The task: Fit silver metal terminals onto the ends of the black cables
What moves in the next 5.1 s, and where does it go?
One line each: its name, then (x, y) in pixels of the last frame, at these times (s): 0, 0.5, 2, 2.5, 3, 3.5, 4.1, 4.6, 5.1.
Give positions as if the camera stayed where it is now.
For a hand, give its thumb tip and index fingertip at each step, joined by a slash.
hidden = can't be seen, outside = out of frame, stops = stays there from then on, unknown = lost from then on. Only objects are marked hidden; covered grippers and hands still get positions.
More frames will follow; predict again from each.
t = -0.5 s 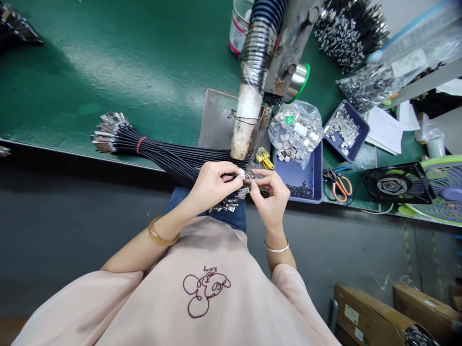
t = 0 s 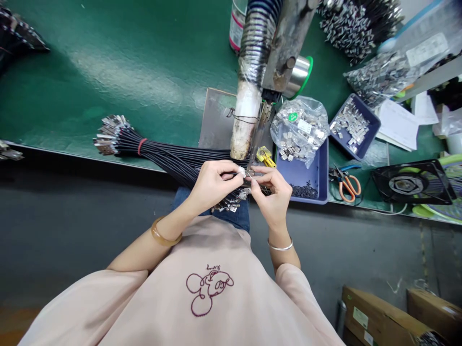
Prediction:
thin solder wire: (253, 169) (254, 170) (253, 174) (252, 175) (260, 186) (249, 179) (251, 181) (281, 162) (286, 146)
silver metal terminal: (249, 173) (251, 175) (249, 177) (249, 178) (251, 185) (243, 185) (244, 187) (247, 183) (247, 181)
left hand: (240, 176)/(242, 182) (242, 178)/(246, 182) (242, 179)/(243, 179) (240, 180)/(243, 181) (237, 186)/(237, 191) (236, 189)/(236, 193) (236, 189)/(237, 192) (239, 185)/(240, 188) (239, 185)/(238, 188)
right hand: (253, 180)/(252, 185) (255, 184)/(254, 189) (251, 185)/(250, 189) (250, 186)/(249, 191) (264, 191)/(260, 187) (245, 186)/(246, 191) (250, 188)/(249, 196) (280, 175)/(281, 178) (289, 175)/(288, 179)

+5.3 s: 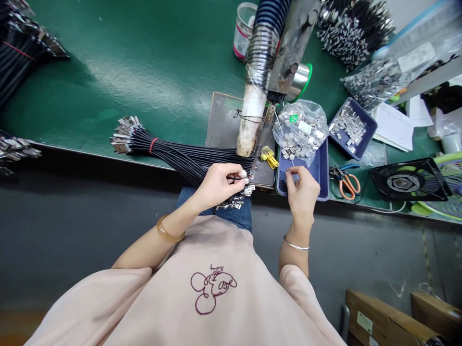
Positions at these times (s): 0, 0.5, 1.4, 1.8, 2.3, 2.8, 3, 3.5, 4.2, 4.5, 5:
thin solder wire: (286, 146) (263, 169) (263, 170) (262, 169) (260, 166) (260, 165) (264, 164) (311, 176) (293, 157) (278, 168) (259, 170)
silver metal terminal: (251, 179) (252, 180) (251, 178) (252, 177) (253, 173) (253, 171) (252, 174) (249, 188) hidden hidden hidden
silver metal terminal: hidden hidden hidden hidden hidden hidden hidden hidden hidden (272, 184) (251, 178)
left hand: (244, 182)/(242, 184) (245, 182)/(242, 184) (245, 181)/(246, 184) (247, 179)/(247, 183) (247, 175)/(247, 178) (249, 174)/(247, 177) (247, 176)/(246, 180) (238, 187)/(235, 190) (239, 166)/(240, 170) (244, 178)/(245, 181) (248, 179)/(241, 188)
right hand: (291, 173)/(287, 175) (258, 180)/(257, 178) (259, 181)/(257, 180) (258, 181)/(262, 185) (259, 177)/(259, 181) (258, 176)/(257, 179) (258, 179)/(257, 184) (323, 198)/(326, 194) (297, 170)/(297, 173) (276, 181)/(281, 188) (254, 182)/(251, 182)

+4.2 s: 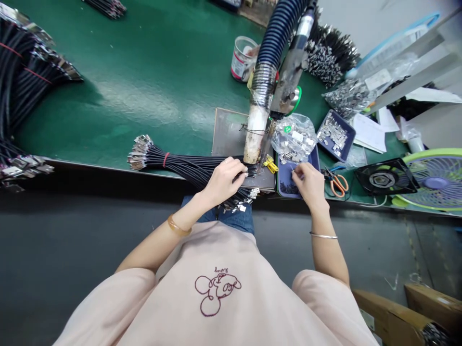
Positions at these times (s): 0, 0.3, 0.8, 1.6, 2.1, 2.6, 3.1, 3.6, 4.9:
thin solder wire: (290, 161) (280, 172) (263, 175) (264, 174) (267, 175) (265, 173) (263, 173) stops
silver metal terminal: hidden (276, 186) (257, 181) (260, 180) stops
left hand: (246, 172)/(246, 176) (251, 182)/(251, 185) (254, 183)/(248, 192) (252, 183)/(250, 191) (253, 181)/(252, 186) (254, 176)/(251, 185) (254, 174)/(250, 183) (253, 179)/(252, 187) (251, 181)/(253, 180)
right hand: (295, 173)/(295, 176) (279, 183)/(284, 189) (260, 185)/(258, 185) (267, 183)/(264, 185) (267, 185)/(266, 184) (262, 187)/(260, 190) (261, 186)/(259, 188) (262, 188)/(261, 190) (263, 182)/(264, 186)

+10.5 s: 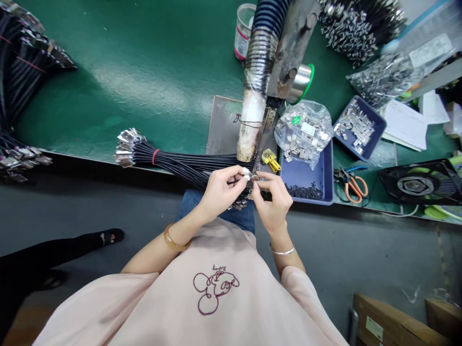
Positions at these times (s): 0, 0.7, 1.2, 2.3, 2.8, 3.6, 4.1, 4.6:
thin solder wire: (257, 175) (257, 177) (260, 177) (281, 164) (261, 188) (257, 180) stops
silver metal terminal: (254, 177) (253, 181) (253, 190) (253, 192) (253, 186) (253, 182) stops
left hand: (248, 180)/(249, 180) (248, 183)/(248, 184) (244, 192)/(244, 199) (245, 189)/(248, 193) stops
right hand: (257, 185)/(254, 188) (258, 187)/(255, 191) (257, 184)/(261, 188) (285, 171)/(285, 173) (290, 188)/(289, 188) (276, 190)/(273, 192) (296, 175)/(288, 187) (257, 188)/(253, 194)

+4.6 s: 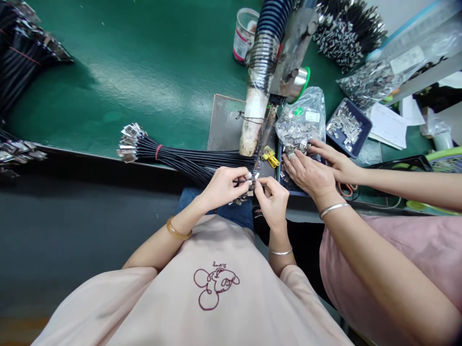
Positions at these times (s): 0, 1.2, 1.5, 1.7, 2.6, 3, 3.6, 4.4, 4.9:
thin solder wire: (258, 177) (260, 173) (268, 182) (260, 173) (258, 167) (259, 169) (303, 177) (304, 161) (287, 162)
silver metal terminal: (256, 176) (255, 178) (256, 178) (255, 176) (254, 172) (254, 174) (252, 188) hidden hidden
left hand: (248, 183)/(247, 186) (249, 180)/(248, 185) (249, 179)/(249, 185) (250, 177)/(250, 184) (251, 172)/(251, 176) (251, 175)/(251, 179) (241, 190)/(242, 193) (238, 172)/(240, 174) (242, 170)/(245, 174)
right hand: (258, 182)/(255, 188) (290, 156)/(292, 155) (272, 176)/(275, 170) (261, 182)/(260, 182) (258, 173)/(257, 176) (259, 179)/(257, 182) (304, 201)/(309, 192) (309, 168)/(310, 172) (291, 171)/(293, 174)

